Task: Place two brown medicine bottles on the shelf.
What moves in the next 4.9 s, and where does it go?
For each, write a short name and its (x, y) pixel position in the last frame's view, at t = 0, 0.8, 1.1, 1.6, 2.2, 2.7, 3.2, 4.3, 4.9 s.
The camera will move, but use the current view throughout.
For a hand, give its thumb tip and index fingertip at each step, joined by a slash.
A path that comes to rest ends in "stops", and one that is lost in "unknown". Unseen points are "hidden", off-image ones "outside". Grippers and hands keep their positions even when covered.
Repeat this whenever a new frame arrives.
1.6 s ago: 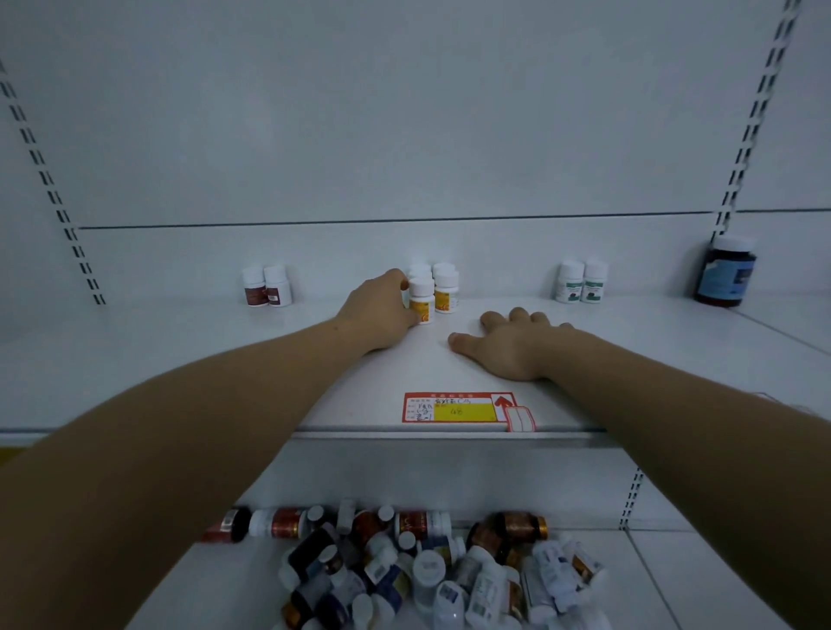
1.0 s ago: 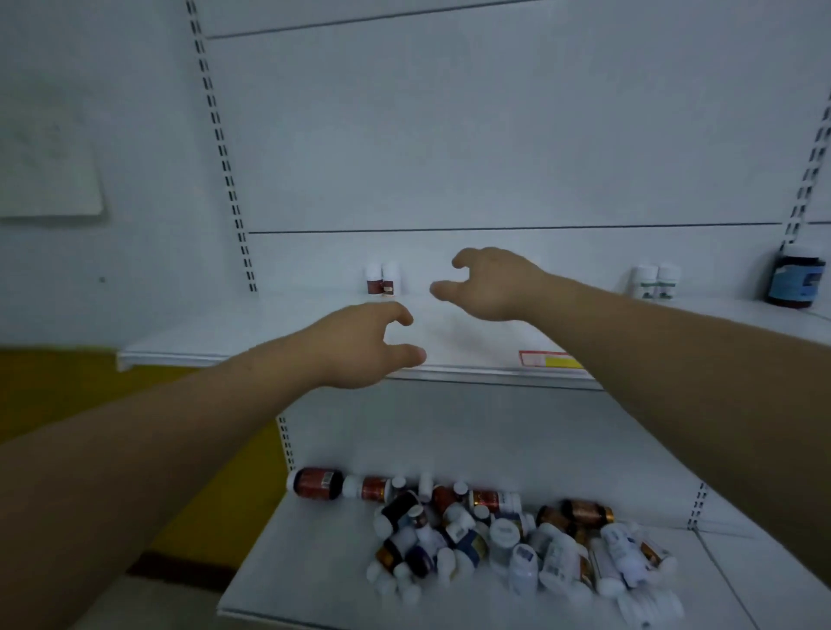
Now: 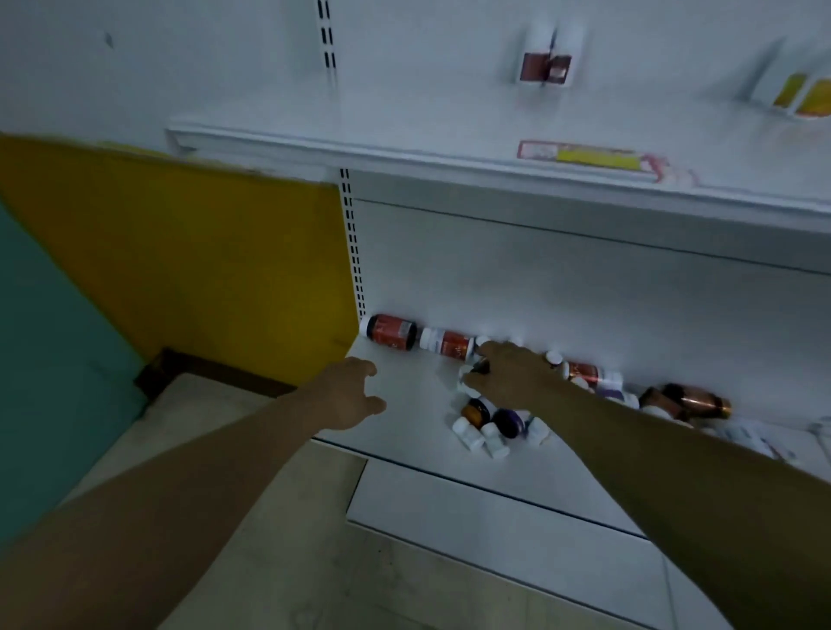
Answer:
dark bottle with red Fe label: (390, 331) (390, 339) (368, 324) (313, 365) (592, 388) outside hidden hidden hidden
white bottle with red heartbeat label: (448, 343) (432, 349) (406, 317) (375, 404) outside hidden hidden hidden hidden
left hand: (387, 400)/(371, 362) (378, 355)/(378, 324) (359, 329)/(349, 311) (283, 336)/(304, 311) (574, 321)/(686, 365) outside unknown
right hand: (463, 373)/(479, 363) (436, 355)/(437, 334) (398, 309)/(412, 305) (390, 373)/(380, 369) outside/(790, 384) unknown

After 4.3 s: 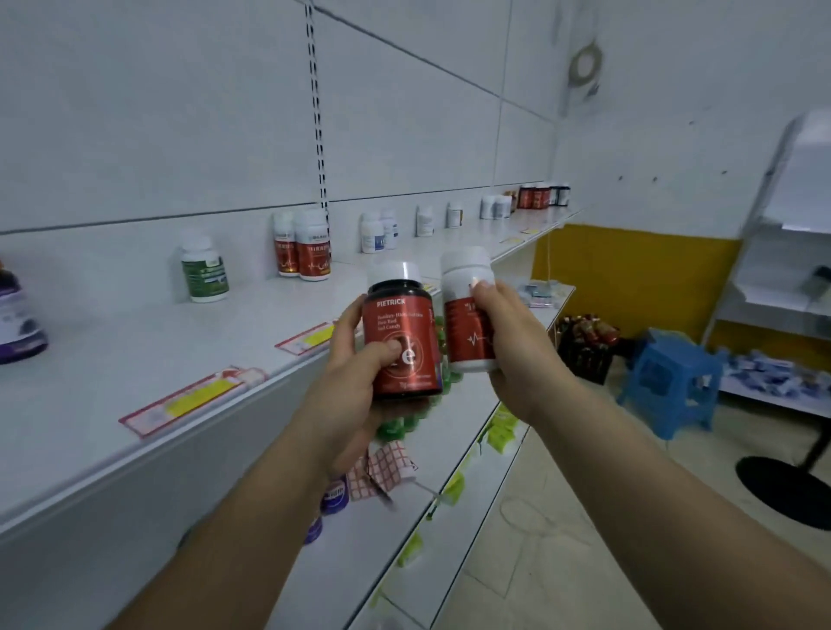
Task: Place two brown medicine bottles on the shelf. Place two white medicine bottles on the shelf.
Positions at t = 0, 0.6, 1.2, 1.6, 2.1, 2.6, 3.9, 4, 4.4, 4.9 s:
dark bottle with red Fe label: (400, 333) (374, 230) (398, 226) (456, 200) (560, 207) (592, 196) (564, 195) (564, 194) (564, 194) (568, 189)
white bottle with red heartbeat label: (470, 310) (355, 245) (319, 243) (306, 242) stops
left hand: (400, 345)/(386, 293) (359, 244)/(335, 223) (378, 239)/(348, 219) (447, 208)/(427, 197) (562, 212)/(551, 203) (598, 198)/(587, 189) (558, 200)/(546, 193) (557, 199)/(547, 193) (559, 200)/(546, 194) (566, 203)/(551, 193)
right hand: (470, 285)/(460, 282) (360, 235)/(354, 220) (334, 246)/(327, 225) (448, 237)/(428, 208) (558, 227)/(553, 211) (587, 213)/(585, 202) (555, 209)/(543, 208) (555, 209)/(543, 208) (557, 209)/(544, 208) (560, 186)/(547, 179)

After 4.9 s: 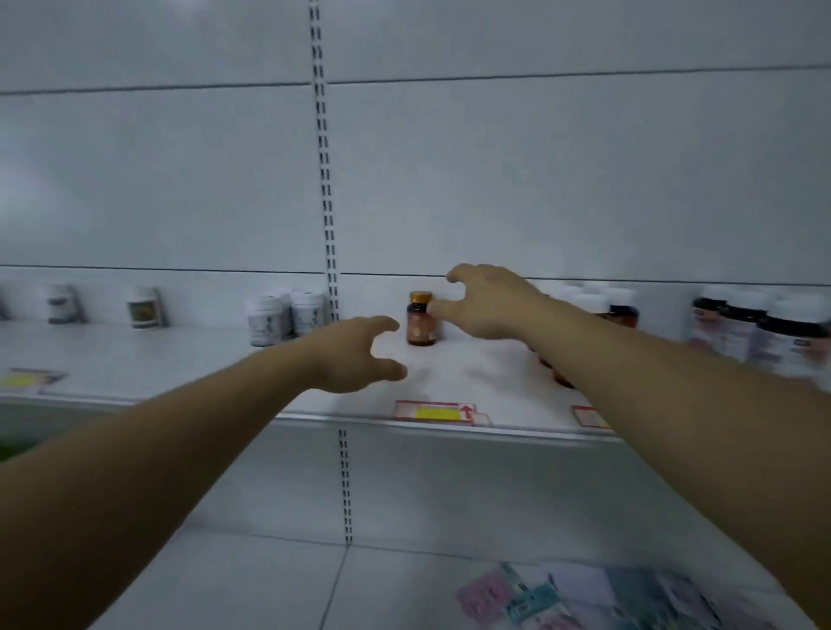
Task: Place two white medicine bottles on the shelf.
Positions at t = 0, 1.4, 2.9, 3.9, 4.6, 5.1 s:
left hand: (409, 366)/(398, 318) outside outside outside outside outside
right hand: (425, 302)/(447, 272) outside outside outside outside outside

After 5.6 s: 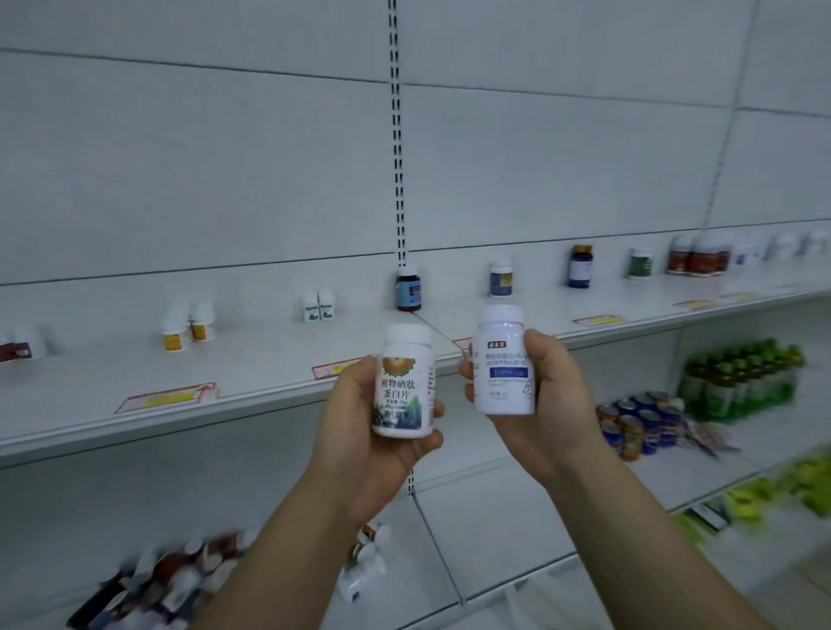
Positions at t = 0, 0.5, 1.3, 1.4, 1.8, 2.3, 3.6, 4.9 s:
white bottle with gold and green label: (405, 381) (710, 349) outside outside outside outside (777, 268) (763, 251)
white bottle with blue label: (503, 360) (793, 348) outside outside outside outside (766, 249) (769, 250)
left hand: (390, 362)/(435, 367) (736, 326)/(777, 336) outside outside outside outside (817, 262)/(809, 245) (799, 248)/(784, 232)
right hand: (512, 334)/(476, 334) (800, 321)/(755, 322) outside outside outside outside (768, 254)/(753, 246) outside/(814, 259)

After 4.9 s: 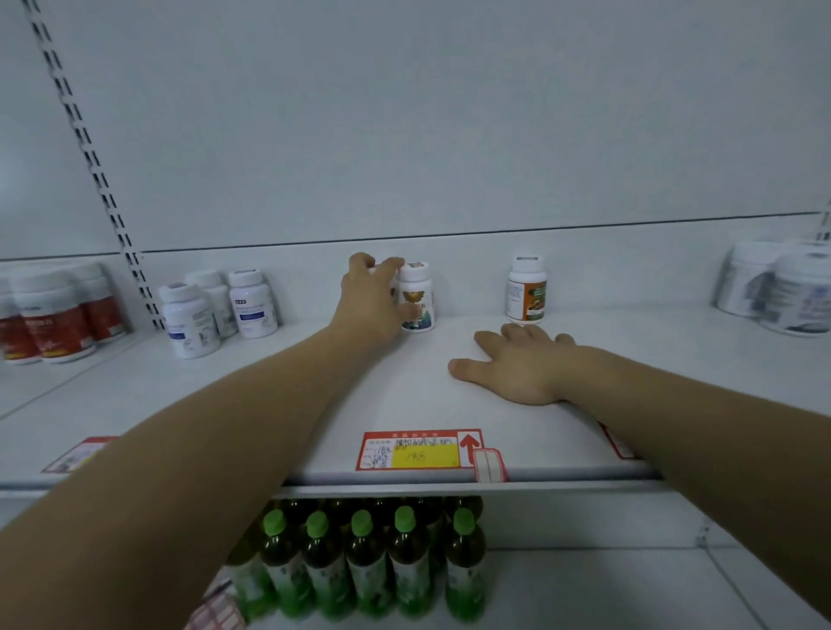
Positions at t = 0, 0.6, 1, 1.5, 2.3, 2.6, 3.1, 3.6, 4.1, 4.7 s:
left hand: (415, 304)/(399, 261) (415, 306)/(391, 252) (315, 363)/(305, 306) outside outside outside outside outside outside outside
right hand: (450, 363)/(477, 332) (448, 363)/(476, 332) (373, 319)/(412, 322) outside outside outside outside outside outside outside

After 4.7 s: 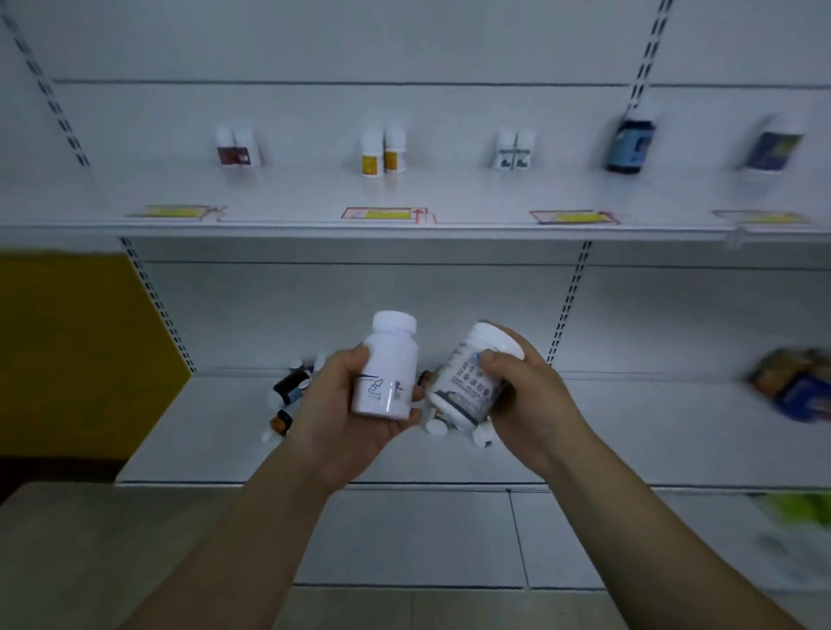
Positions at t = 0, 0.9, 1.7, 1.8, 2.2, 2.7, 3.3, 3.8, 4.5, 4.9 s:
white bottle with blue label: (387, 365) outside outside outside outside outside outside outside outside outside
wide white jar with grey label: (474, 375) outside hidden hidden outside outside outside outside outside outside
left hand: (373, 354)/(407, 351) outside outside outside outside outside outside outside outside outside
right hand: (472, 364)/(470, 326) outside unknown

